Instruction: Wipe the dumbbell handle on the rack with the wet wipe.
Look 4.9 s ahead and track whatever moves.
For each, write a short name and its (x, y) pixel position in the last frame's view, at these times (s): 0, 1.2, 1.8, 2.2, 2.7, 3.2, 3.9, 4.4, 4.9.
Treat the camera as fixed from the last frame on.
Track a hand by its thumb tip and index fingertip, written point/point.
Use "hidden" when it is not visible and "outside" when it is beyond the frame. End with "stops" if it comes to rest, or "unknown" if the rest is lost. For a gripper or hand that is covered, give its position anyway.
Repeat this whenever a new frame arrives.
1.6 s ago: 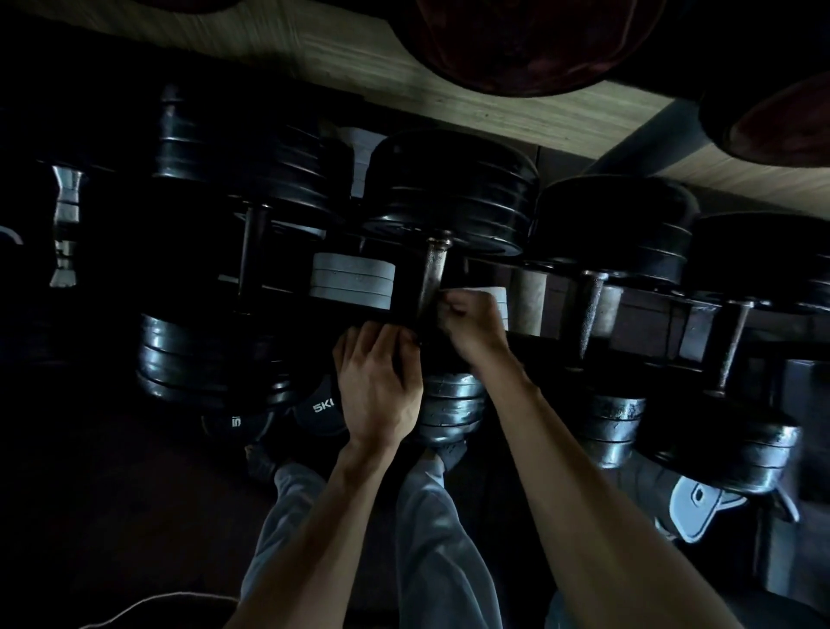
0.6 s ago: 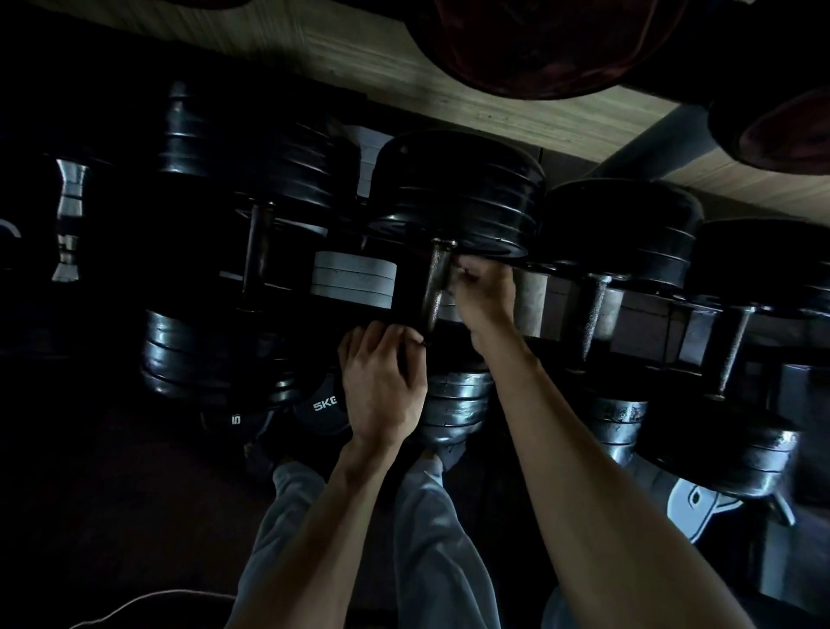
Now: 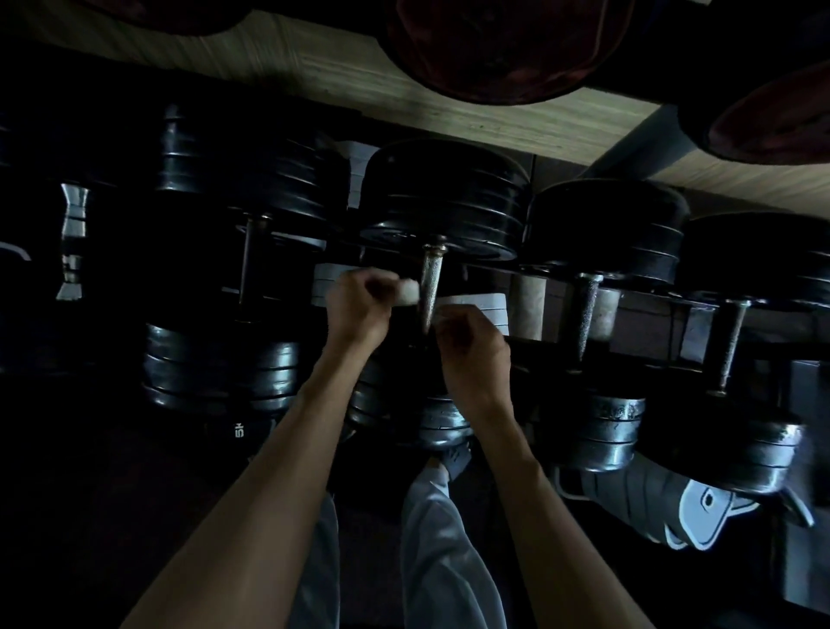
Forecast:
small white wet wipe: (406, 292) (405, 317) (411, 263) (418, 258) (439, 334) (555, 394) (607, 310) (601, 297) (605, 326)
left hand: (400, 282)/(397, 276) (399, 314)/(403, 316) (410, 273)/(410, 263) (419, 258)/(423, 255) (447, 333)/(437, 326) (507, 381)/(520, 368) (592, 345)/(589, 351) (564, 353)/(554, 350) (566, 356)/(564, 359)
right hand: (441, 327)/(437, 314) (451, 345)/(432, 348) (450, 345)/(430, 346) (448, 345)/(430, 350) (460, 353)/(472, 302) (562, 402)/(554, 386) (618, 306)/(605, 311) (604, 288)/(592, 300) (607, 314)/(599, 336)

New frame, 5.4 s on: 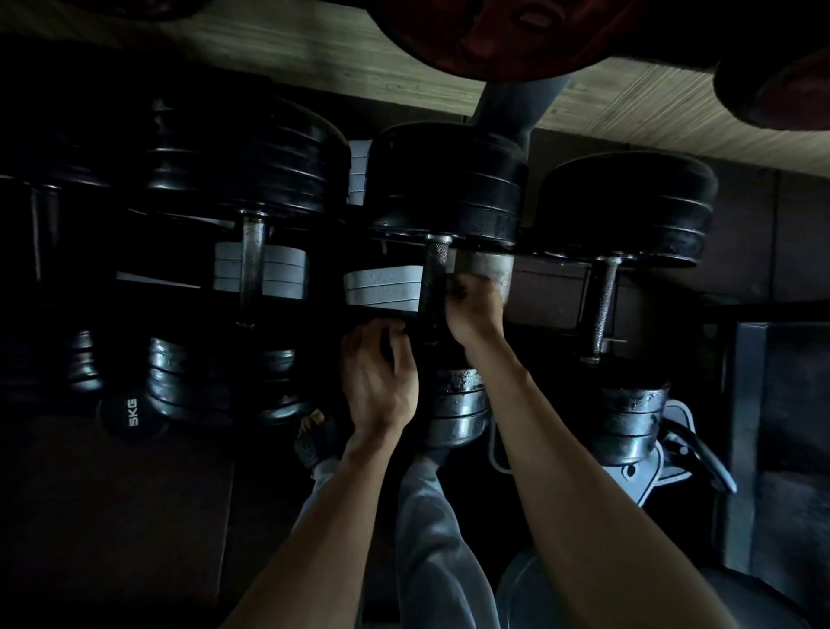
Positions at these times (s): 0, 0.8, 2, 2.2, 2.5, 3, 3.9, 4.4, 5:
small white wet wipe: (450, 288) (449, 305) (415, 250) (412, 263) (415, 257) (419, 293) (417, 319) (437, 286) (431, 266)
left hand: (392, 329)/(407, 331) (393, 328)/(403, 339) (415, 249)/(420, 259) (412, 261)/(418, 275) (414, 258)/(422, 274) (416, 285)/(416, 304) (421, 311)/(411, 306) (401, 323)/(409, 319) (396, 330)/(406, 330)
right hand: (454, 291)/(440, 296) (441, 320)/(434, 324) (459, 333)/(444, 330) (460, 337)/(446, 338) (459, 337)/(444, 340) (458, 337)/(444, 340) (456, 336)/(441, 337) (440, 288)/(445, 280) (438, 265)/(445, 265)

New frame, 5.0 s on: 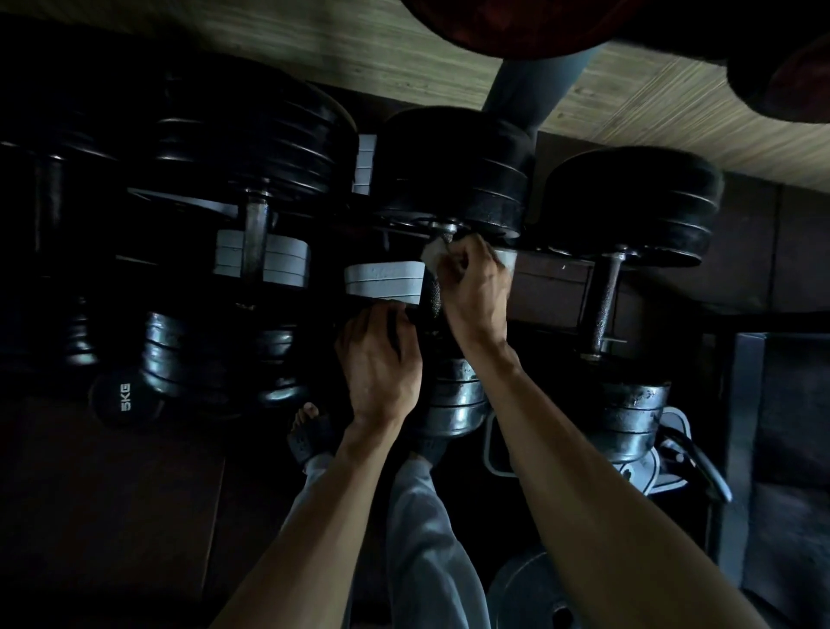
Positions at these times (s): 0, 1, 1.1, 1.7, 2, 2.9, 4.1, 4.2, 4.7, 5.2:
small white wet wipe: (436, 254) (433, 245) (435, 253) (429, 260) (425, 298) (434, 258) (469, 300) (495, 307) (618, 325) (599, 320)
left hand: (398, 316)/(408, 318) (398, 318)/(410, 317) (399, 319)/(410, 319) (398, 319)/(410, 317) (398, 318)/(410, 323) (397, 316)/(413, 318) (408, 321)/(414, 321) (441, 326)/(440, 322) (583, 355)/(571, 344) (575, 343)/(567, 335)
right hand: (443, 252)/(450, 253) (440, 254)/(434, 244) (440, 268)/(436, 255) (435, 271)/(430, 255) (434, 301)/(425, 286) (441, 266)/(440, 247) (476, 310)/(478, 290) (506, 318)/(511, 296) (623, 336)/(630, 319) (608, 327)/(607, 311)

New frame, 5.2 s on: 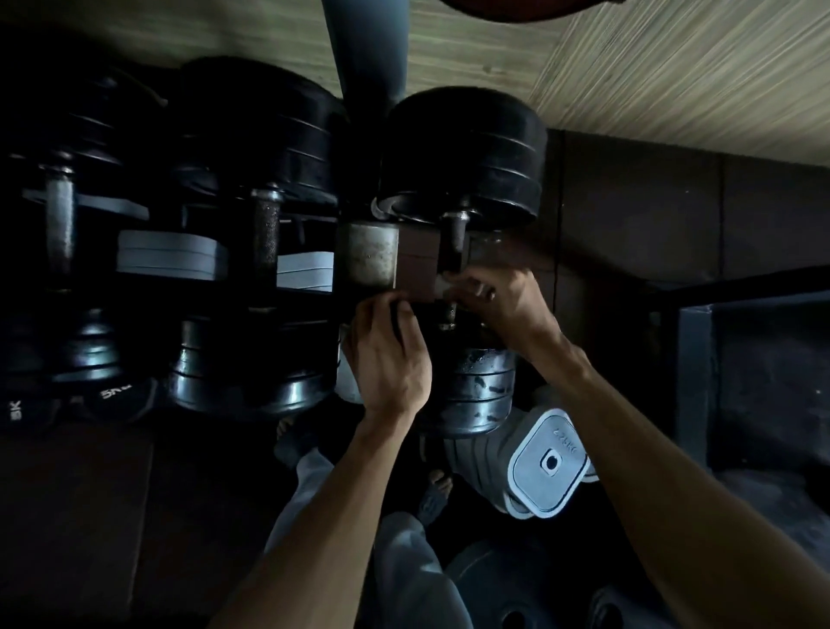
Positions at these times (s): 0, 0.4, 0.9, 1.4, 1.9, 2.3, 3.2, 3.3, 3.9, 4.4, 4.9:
small white wet wipe: (445, 285) (446, 270) (446, 295) (451, 304) (450, 276) (476, 297) (472, 259) (471, 256) (469, 293) (470, 298) (447, 284)
left hand: (395, 306)/(406, 302) (397, 307)/(411, 300) (398, 312)/(410, 303) (399, 314)/(411, 306) (402, 311)/(413, 304) (404, 309)/(415, 306) (402, 310)/(420, 311) (401, 310)/(419, 310) (405, 310)/(421, 314) (411, 308)/(421, 311) (459, 280)/(453, 276)
right hand: (453, 292)/(454, 275) (451, 277)/(452, 269) (453, 296)/(456, 289) (457, 306)/(458, 299) (459, 279)/(464, 274) (474, 301)/(490, 294) (470, 251)/(463, 263) (468, 251)/(458, 250) (458, 291)/(457, 295) (469, 293)/(462, 299) (474, 293)/(471, 276)

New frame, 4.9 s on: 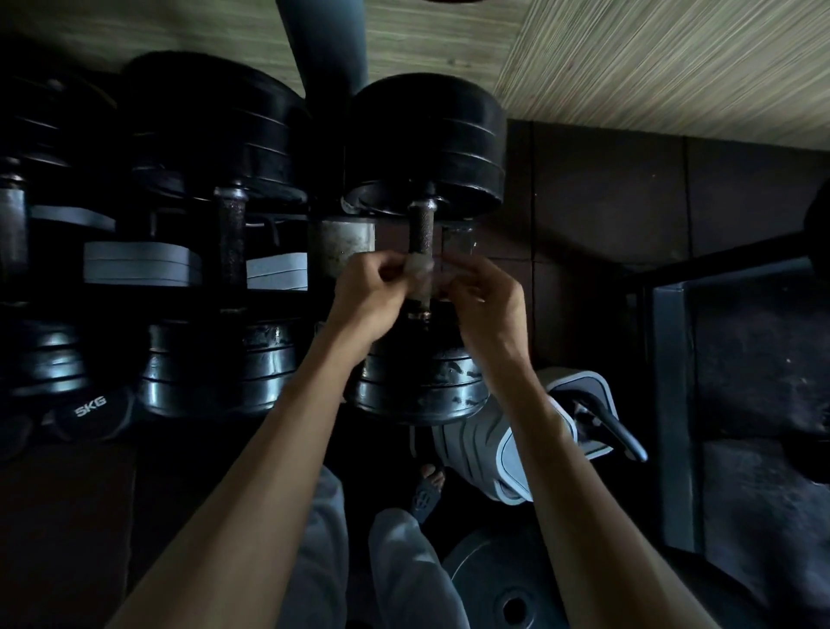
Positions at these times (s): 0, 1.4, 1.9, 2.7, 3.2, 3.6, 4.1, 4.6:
small white wet wipe: (418, 272) (403, 230) (405, 269) (399, 285) (398, 286) (427, 297) (458, 332) outside
left hand: (429, 267)/(423, 264) (400, 230)/(400, 229) (402, 262)/(396, 256) (405, 288)/(402, 291) (404, 281)/(399, 288) (433, 286)/(425, 284) (447, 336)/(444, 318) outside/(571, 598)
right hand: (444, 279)/(441, 263) (464, 296)/(447, 308) (464, 299)/(449, 311) (464, 298)/(452, 313) (464, 300)/(453, 317) (464, 299)/(457, 319) (474, 337)/(462, 325) outside

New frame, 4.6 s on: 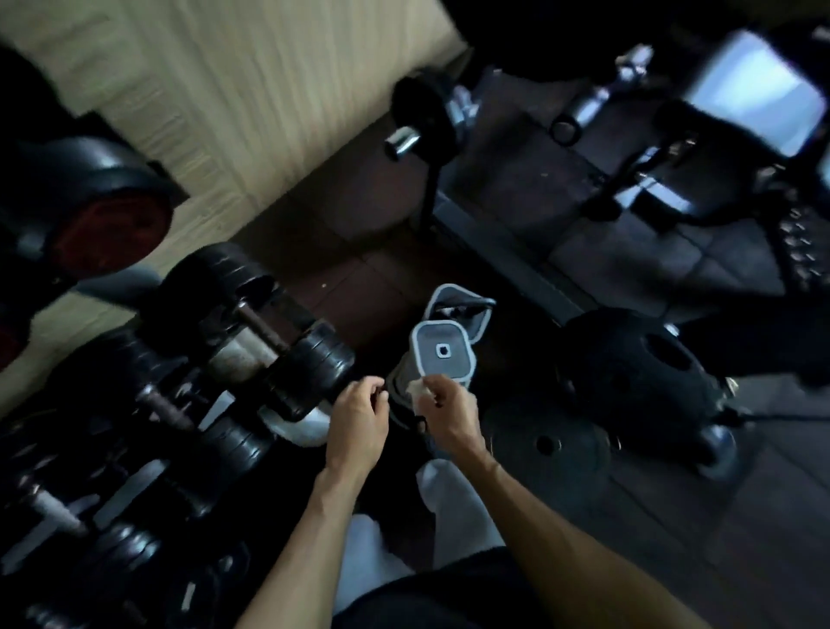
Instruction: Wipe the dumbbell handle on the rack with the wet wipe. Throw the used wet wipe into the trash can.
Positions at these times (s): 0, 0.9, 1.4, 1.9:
small white wet wipe: (418, 393) outside outside outside
left hand: (382, 394)/(382, 384) outside outside outside
right hand: (421, 392)/(420, 397) outside outside outside

